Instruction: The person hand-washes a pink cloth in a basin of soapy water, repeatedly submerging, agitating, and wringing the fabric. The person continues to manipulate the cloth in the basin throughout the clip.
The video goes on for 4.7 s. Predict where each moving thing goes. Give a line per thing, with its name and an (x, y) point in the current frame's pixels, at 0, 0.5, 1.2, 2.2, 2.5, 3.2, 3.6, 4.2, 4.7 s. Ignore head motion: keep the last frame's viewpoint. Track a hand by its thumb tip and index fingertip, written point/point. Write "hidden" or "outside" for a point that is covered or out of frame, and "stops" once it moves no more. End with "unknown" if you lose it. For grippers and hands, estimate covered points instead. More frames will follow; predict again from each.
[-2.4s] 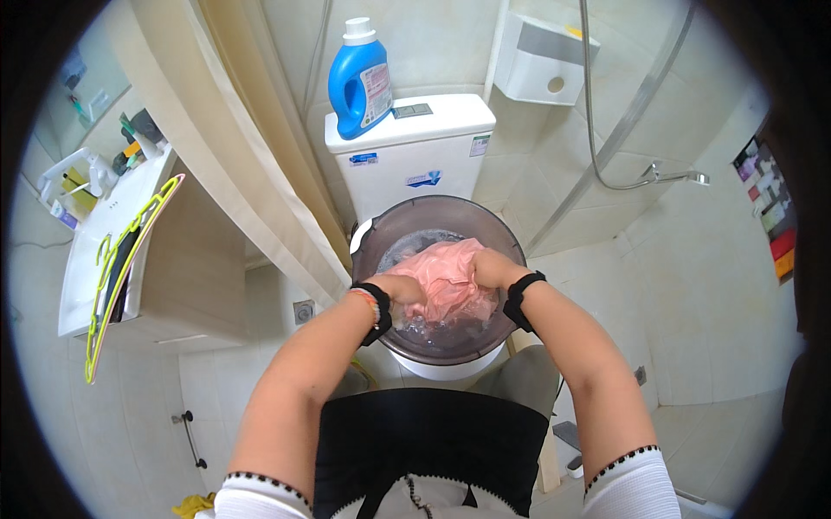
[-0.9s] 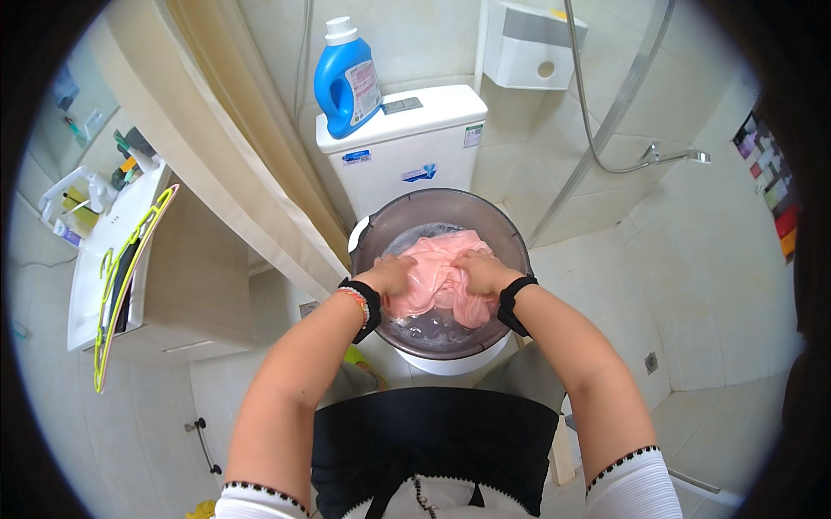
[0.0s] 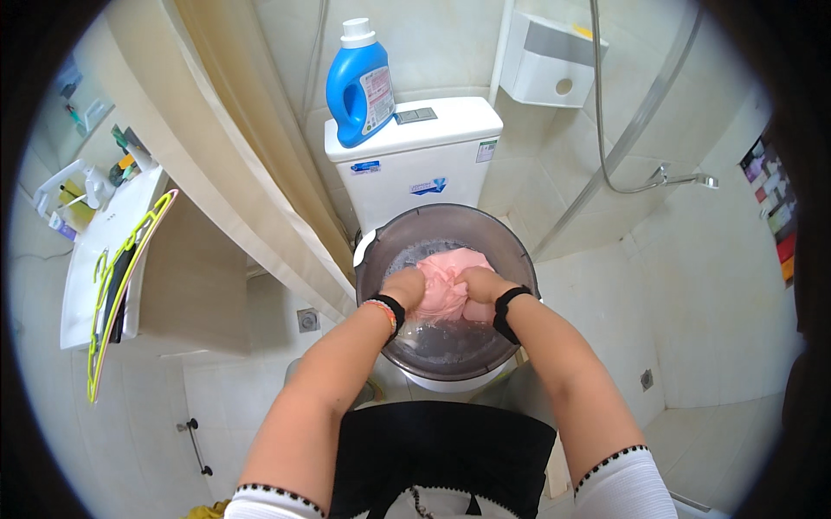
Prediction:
pink cloth: (444, 283) (442, 284) (446, 287) (442, 290) (441, 290) (437, 292) (443, 305) (455, 282) (439, 289)
left hand: (415, 290)/(414, 290) (401, 239)/(413, 274) (432, 252)/(454, 261) (426, 261)/(435, 271) (411, 268)/(414, 275) (425, 354)/(423, 349) (417, 332)/(418, 322) (426, 270)/(449, 284) (429, 257)/(455, 259)
right hand: (465, 287)/(453, 284) (498, 259)/(491, 253) (442, 263)/(430, 258) (456, 258)/(457, 264) (465, 271)/(466, 259) (472, 355)/(461, 351) (471, 321)/(452, 318) (477, 249)/(468, 235) (440, 278)/(443, 272)

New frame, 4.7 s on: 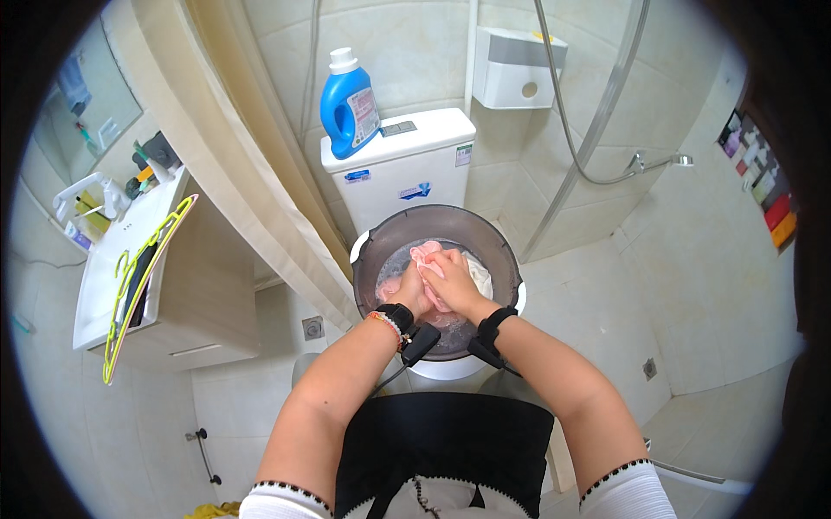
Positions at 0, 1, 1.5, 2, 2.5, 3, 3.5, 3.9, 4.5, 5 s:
pink cloth: (428, 280) (439, 305) (425, 299) (422, 298) (444, 293) (431, 277) (434, 287) (438, 286) (425, 304) (422, 296)
left hand: (418, 253)/(442, 254) (424, 288)/(423, 297) (430, 336)/(419, 335) (423, 339)/(425, 335) (414, 266)/(436, 280) (425, 257)/(442, 257) (424, 259)/(429, 262) (421, 259)/(426, 268) (423, 327)/(420, 326) (416, 343)/(413, 342)
right hand: (427, 268)/(430, 263) (452, 297)/(456, 288) (452, 348)/(459, 332) (447, 328)/(438, 327) (461, 282)/(442, 273) (426, 260)/(432, 256) (433, 257)/(427, 263) (437, 255)/(438, 264) (451, 338)/(453, 329) (457, 324)/(452, 319)

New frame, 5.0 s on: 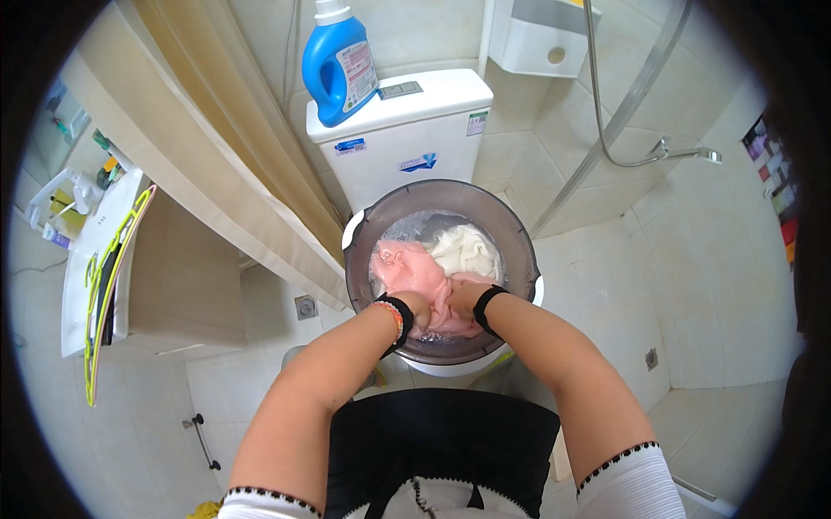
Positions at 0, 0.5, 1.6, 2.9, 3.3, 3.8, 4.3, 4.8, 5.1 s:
pink cloth: (423, 280) (437, 305) (433, 274) (430, 265) (433, 273) (433, 287) (442, 254) (448, 259) (450, 267)
left hand: (417, 333)/(414, 331) (430, 295)/(436, 301) (416, 234)/(433, 233) (422, 267)/(411, 243) (424, 291)/(421, 268) (418, 288)/(418, 276) (418, 240)/(442, 244) (425, 233)/(452, 228) (430, 242)/(439, 245)
right hand: (462, 313)/(456, 306) (464, 300)/(455, 300) (427, 243)/(432, 234) (442, 263)/(441, 230) (450, 290)/(435, 250) (440, 281)/(437, 270) (461, 239)/(451, 219) (456, 235)/(447, 229) (455, 237)/(447, 233)

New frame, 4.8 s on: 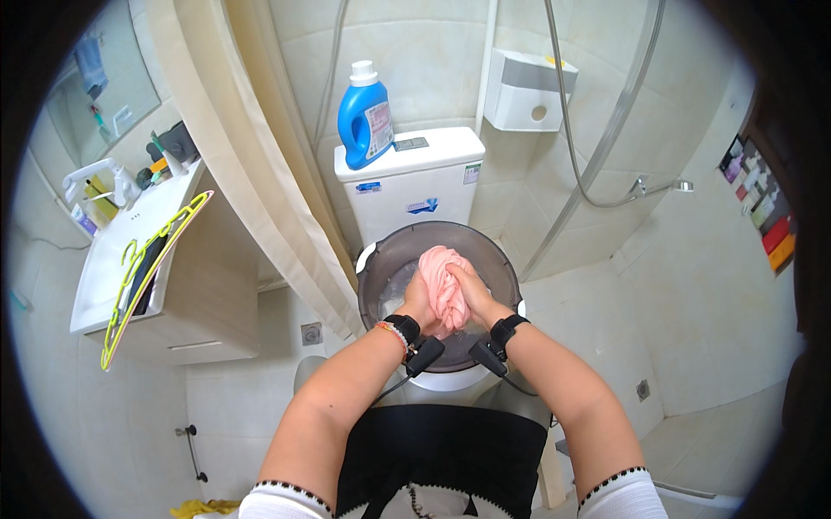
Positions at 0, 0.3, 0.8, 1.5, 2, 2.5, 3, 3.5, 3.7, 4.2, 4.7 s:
pink cloth: (444, 285) (446, 294) (443, 305) (435, 295) (432, 296) (434, 306) (438, 305) (449, 277) (447, 295) (437, 300) (437, 304)
left hand: (426, 264)/(449, 260) (429, 272)/(437, 276) (437, 276)/(439, 279) (408, 283)/(400, 261) (422, 322)/(423, 285) (420, 320)/(423, 292) (424, 288)/(432, 280) (423, 262)/(423, 247) (423, 286)/(425, 266) (421, 334)/(432, 295) (416, 335)/(428, 306)
right hand: (451, 264)/(444, 260) (451, 267)/(444, 266) (451, 270)/(436, 282) (458, 281)/(459, 256) (450, 321)/(434, 283) (446, 310)/(437, 287) (461, 295)/(452, 285) (470, 263)/(461, 257) (467, 270)/(461, 265) (448, 320)/(439, 288) (450, 320)/(442, 288)

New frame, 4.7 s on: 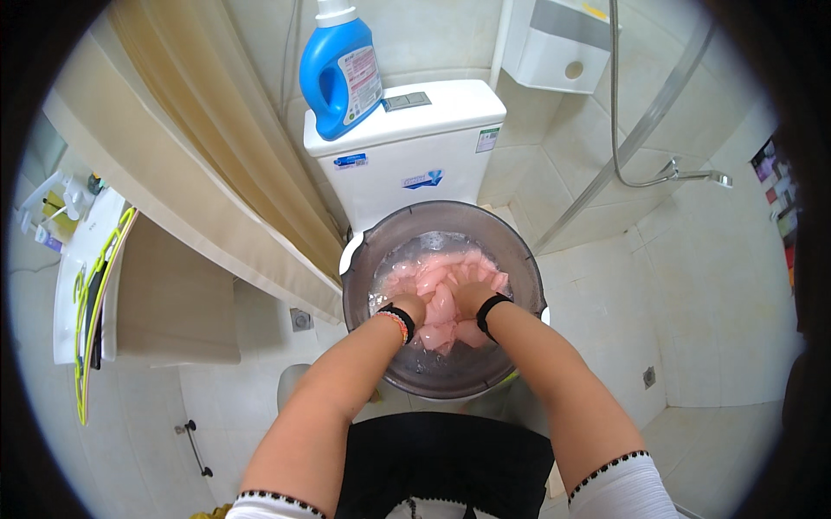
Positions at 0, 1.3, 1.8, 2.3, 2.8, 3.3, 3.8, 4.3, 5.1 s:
pink cloth: (440, 296) (481, 385) (454, 312) (447, 283) (444, 271) (458, 314) (463, 348) (454, 305) (451, 271)
white cloth: (472, 350) (472, 350) (472, 350) (472, 350) (472, 350) (472, 350) (472, 350) (472, 350) (448, 318)
left hand: (416, 331)/(430, 295) (424, 314)/(420, 261) (409, 261)/(412, 240) (410, 321)/(429, 268) (410, 313)/(417, 292) (419, 248)/(423, 252) (406, 258)/(407, 245) (415, 324)/(416, 303) (406, 306)/(414, 293)
right hand: (456, 319)/(447, 278) (473, 260)/(473, 245) (475, 262)/(466, 244) (451, 301)/(443, 266) (454, 305)/(445, 293) (476, 248)/(465, 250) (484, 262)/(481, 246) (468, 296)/(457, 289) (462, 292)/(451, 272)

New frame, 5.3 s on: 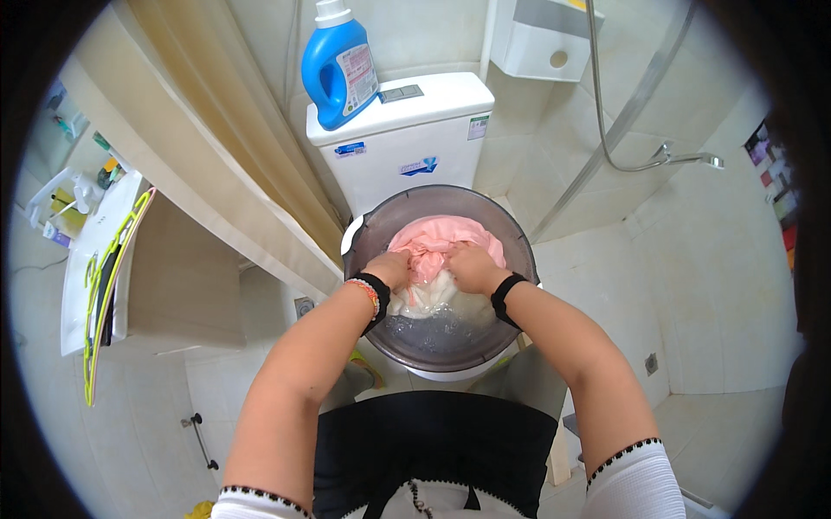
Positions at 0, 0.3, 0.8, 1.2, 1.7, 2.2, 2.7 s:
pink cloth: (439, 241) (443, 286) stops
white cloth: (435, 295) (421, 305) (455, 315) (460, 324) (452, 318) (439, 340) (441, 345)
left hand: (398, 283)/(407, 265) (391, 283)/(394, 273) (387, 267)/(393, 257) (410, 275)/(418, 257) (427, 273)/(440, 262) (415, 260)/(435, 258) (418, 258)/(441, 259)
right hand: (461, 275)/(445, 266) (457, 302)/(446, 294) (477, 247)/(480, 250) (464, 223)/(467, 228) (463, 240)/(466, 242) (444, 283)/(448, 271) (446, 274)/(448, 269)

